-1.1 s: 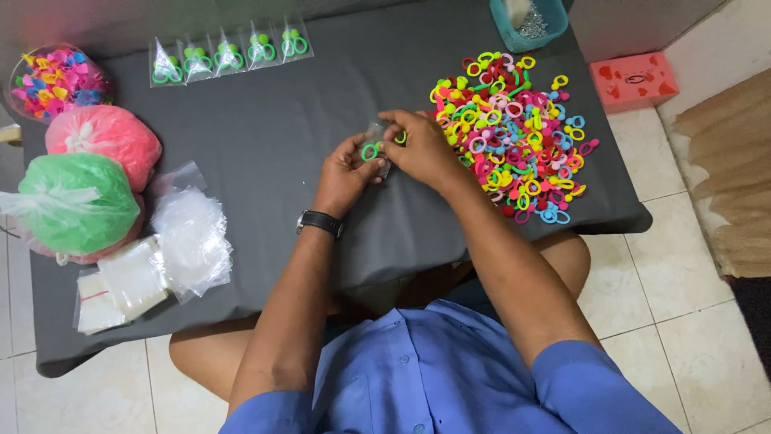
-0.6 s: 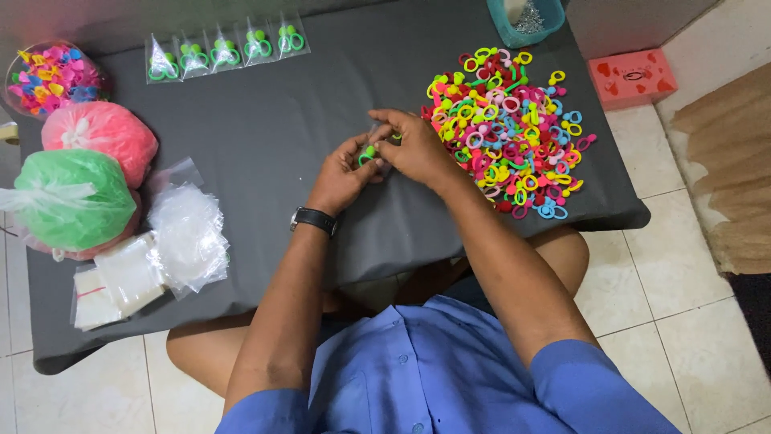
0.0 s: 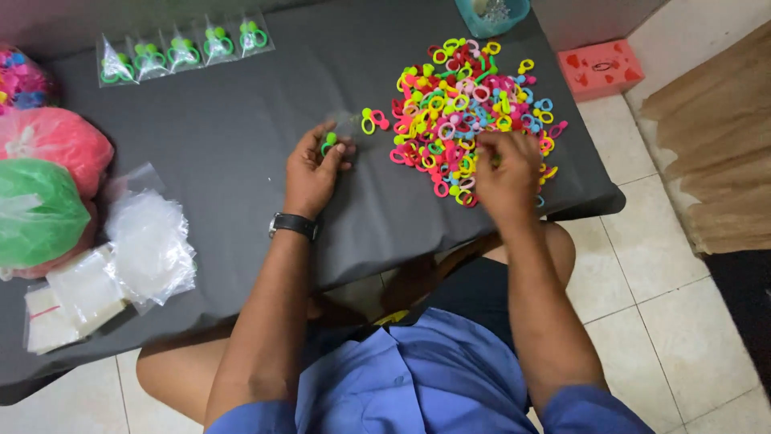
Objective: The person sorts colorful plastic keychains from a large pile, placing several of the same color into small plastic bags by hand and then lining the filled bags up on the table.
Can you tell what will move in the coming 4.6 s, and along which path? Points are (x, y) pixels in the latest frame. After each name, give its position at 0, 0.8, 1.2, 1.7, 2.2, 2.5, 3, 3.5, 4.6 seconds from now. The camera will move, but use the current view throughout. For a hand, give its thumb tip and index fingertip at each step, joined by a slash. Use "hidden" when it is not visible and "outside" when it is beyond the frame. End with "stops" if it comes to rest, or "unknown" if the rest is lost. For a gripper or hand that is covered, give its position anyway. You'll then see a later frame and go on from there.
small clear plastic bag: (335, 133) (318, 124) (319, 124) (322, 125) (326, 129) (326, 129) (326, 127) (331, 125) (329, 135)
green plastic ring keychain: (329, 142) (316, 134) (316, 135) (318, 137) (321, 139) (320, 139) (321, 138) (325, 136) (325, 144)
left hand: (341, 148)/(334, 123) (326, 136)/(329, 134) (326, 136)/(330, 133) (328, 138)/(330, 137) (332, 140)/(333, 139) (331, 141)/(333, 137) (332, 140)/(333, 138) (335, 140)/(335, 135) (336, 149)/(339, 142)
right hand: (481, 150)/(479, 141) (512, 110)/(513, 90) (493, 121)/(488, 104) (468, 73)/(463, 60) (497, 66)/(493, 59) (489, 70)/(481, 59) (455, 94)/(455, 88) (513, 109)/(510, 103) (492, 135)/(502, 126)

